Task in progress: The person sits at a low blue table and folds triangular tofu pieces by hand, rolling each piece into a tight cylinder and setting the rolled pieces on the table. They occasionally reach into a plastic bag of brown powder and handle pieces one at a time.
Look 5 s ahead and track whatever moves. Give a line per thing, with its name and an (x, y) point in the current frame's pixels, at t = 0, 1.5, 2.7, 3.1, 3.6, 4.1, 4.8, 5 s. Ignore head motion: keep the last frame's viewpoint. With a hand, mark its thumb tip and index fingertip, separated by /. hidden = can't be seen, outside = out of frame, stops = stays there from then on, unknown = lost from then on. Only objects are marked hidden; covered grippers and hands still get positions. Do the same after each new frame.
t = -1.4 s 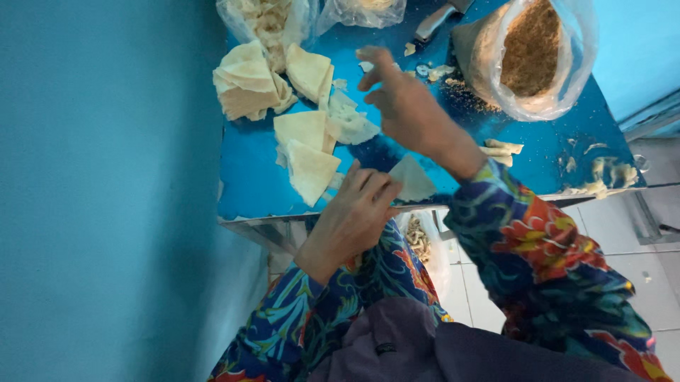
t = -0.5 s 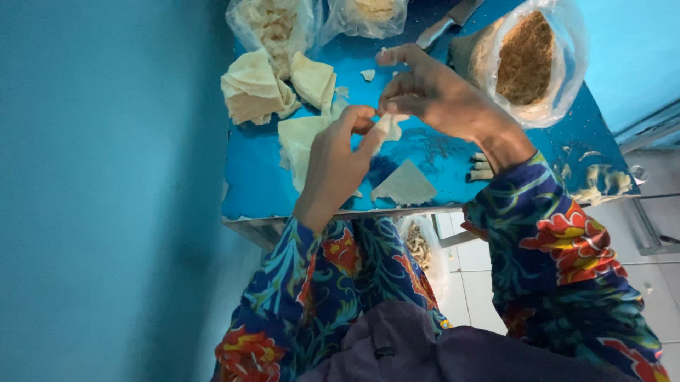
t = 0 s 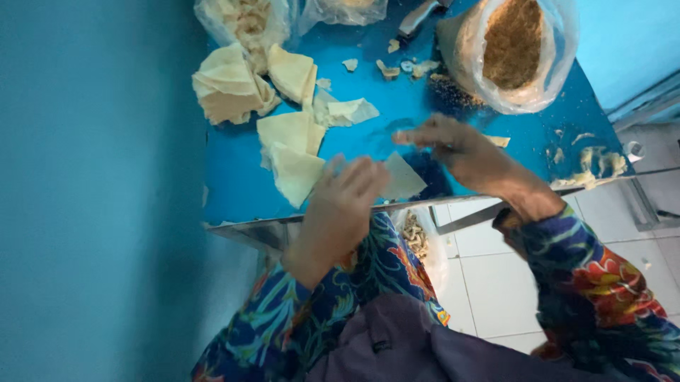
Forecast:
left hand: (367, 198)/(385, 173) (375, 212)/(391, 190) (372, 190)/(372, 181) (373, 186)/(369, 183) (380, 184)/(376, 172) (384, 196)/(392, 185) (384, 174)/(391, 170) (382, 193)/(387, 184)
right hand: (430, 154)/(395, 138) (427, 173)/(405, 152) (449, 115)/(455, 69) (415, 191)/(392, 156) (428, 180)/(424, 133) (432, 186)/(421, 128) (402, 178)/(394, 106) (412, 182)/(407, 122)

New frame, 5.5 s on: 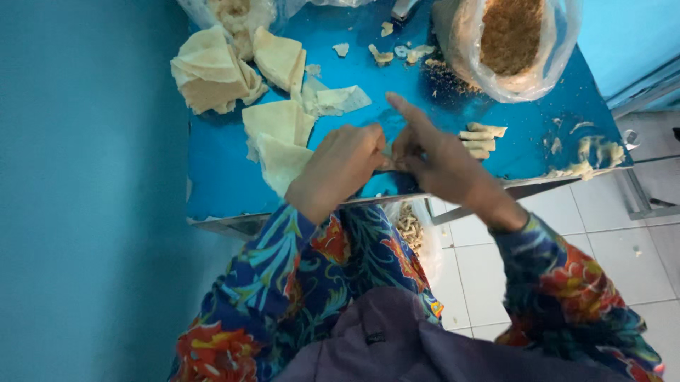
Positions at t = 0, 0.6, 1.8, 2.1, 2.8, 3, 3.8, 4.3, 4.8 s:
small stack of triangular wrappers: (282, 163) (282, 163) (342, 164) (382, 157) (376, 169) (371, 170) (302, 159) stops
left hand: (384, 157)/(376, 150) (378, 183)/(379, 175) (326, 141)/(324, 139) (367, 155)/(363, 131) (374, 171)/(360, 137) (371, 167)/(354, 141) (377, 189)/(379, 177) (379, 192)/(380, 177) (380, 194)/(381, 176)
right hand: (399, 168)/(394, 94) (417, 170)/(404, 120) (423, 165)/(444, 103) (403, 152)/(425, 100) (399, 171)/(418, 121) (403, 164)/(416, 121) (569, 153)/(565, 122) (627, 178)/(611, 165) (566, 165)/(540, 137)

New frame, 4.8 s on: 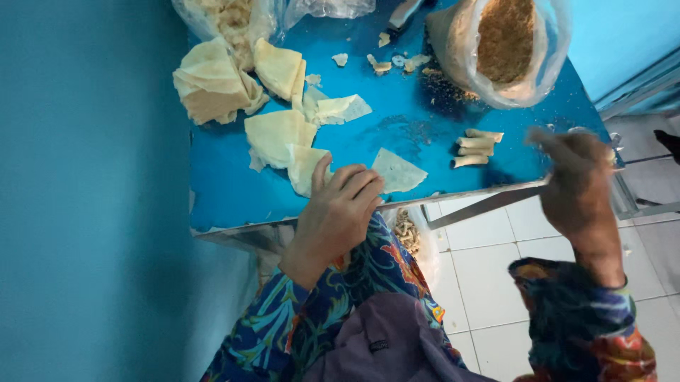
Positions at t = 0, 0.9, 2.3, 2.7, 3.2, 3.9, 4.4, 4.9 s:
left hand: (380, 201)/(381, 183) (379, 202)/(381, 185) (367, 179)/(366, 174) (362, 186)/(367, 177) (369, 190)/(374, 184) (371, 188)/(370, 187) (374, 187)/(378, 180) (376, 182)/(383, 175)
right hand: (560, 169)/(534, 142) (452, 160)/(416, 153) (510, 55)/(500, 37) (468, 69)/(478, 13) (487, 60)/outside (422, 182)/(410, 149) (432, 173)/(423, 123) (406, 194)/(398, 136)

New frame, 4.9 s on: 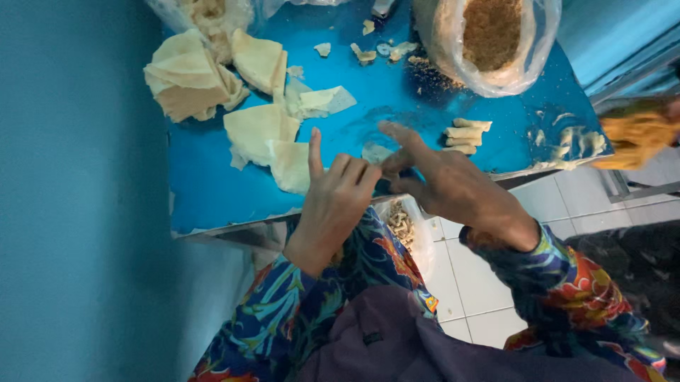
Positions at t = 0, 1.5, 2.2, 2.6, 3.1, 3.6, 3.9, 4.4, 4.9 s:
small stack of triangular wrappers: (289, 166) (289, 166) (289, 166) (289, 166) (301, 170) (299, 155) (300, 150) (295, 152) (361, 163)
thin triangular wrapper sheet: (378, 159) (381, 163) (364, 148) (462, 133) hidden hidden hidden hidden hidden
bunch of small rolled wrappers: (465, 136) (465, 136) (465, 136) (465, 136) (462, 144) (463, 136) (503, 148) hidden hidden
left hand: (365, 175)/(372, 168) (363, 163)/(362, 162) (314, 161)/(303, 140) (287, 168)/(292, 154) (289, 161)/(285, 160) (281, 150)/(275, 148) (268, 141)/(266, 144) (280, 151)/(264, 130) (344, 159)/(341, 140)
right hand: (396, 187)/(385, 128) (393, 166)/(377, 110) (381, 152)/(367, 100) (468, 131)/(488, 78) (450, 165)/(450, 101) (449, 152)/(443, 119) (473, 161)/(474, 135) (399, 223)/(415, 193) (387, 211)/(414, 175)

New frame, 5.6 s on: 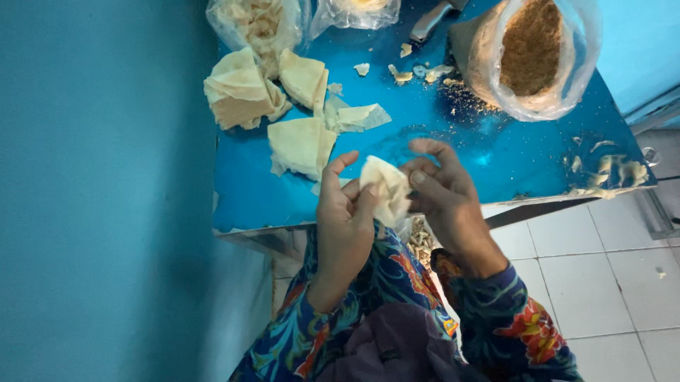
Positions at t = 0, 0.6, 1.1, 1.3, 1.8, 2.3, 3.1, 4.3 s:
small stack of triangular wrappers: (384, 188) (323, 165) (311, 172) stops
thin triangular wrapper sheet: hidden (464, 115) (418, 183) (406, 173) (412, 132) (407, 181) stops
left hand: (376, 185)/(358, 153) (325, 160)/(313, 131) (412, 174)/(410, 153) (401, 164)/(396, 160) (401, 123)/(400, 122) (375, 198)/(387, 193) (377, 202)/(389, 195) (386, 204)/(383, 201)
right hand: (411, 176)/(415, 145) (486, 113)/(506, 68) (429, 170)/(412, 121) (427, 174)/(415, 116) (431, 137)/(431, 79) (440, 174)/(403, 156) (478, 158)/(452, 152) (433, 153)/(438, 118)

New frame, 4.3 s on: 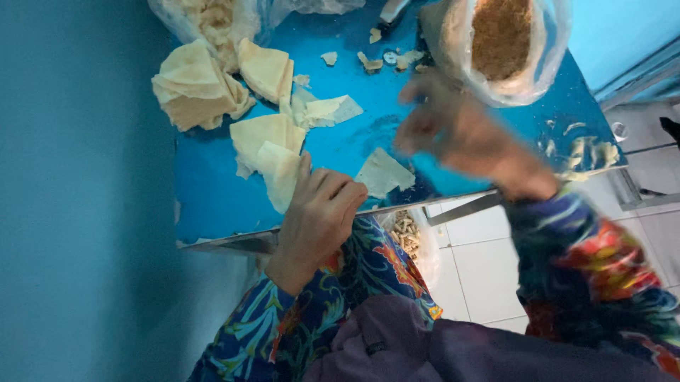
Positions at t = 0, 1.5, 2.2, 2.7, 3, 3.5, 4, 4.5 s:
small stack of triangular wrappers: (278, 173) (278, 173) (278, 173) (278, 173) (278, 173) (278, 173) (278, 173) (321, 173)
thin triangular wrapper sheet: (384, 174) (387, 170) (383, 166) (381, 167) (380, 167) (384, 175) (377, 161) (452, 157)
left hand: (365, 198)/(361, 195) (368, 199)/(380, 185) (373, 170)/(379, 160) (372, 171)/(374, 172) (371, 160)/(367, 156) (368, 177)/(369, 173) (372, 163)/(350, 127) (301, 161)/(305, 157)
right hand: (409, 142)/(412, 106) (427, 176)/(401, 128) (388, 176)/(377, 112) (391, 177)/(379, 126) (388, 164)/(370, 103) (392, 176)/(379, 121) (425, 178)/(391, 127) (462, 162)/(468, 118)

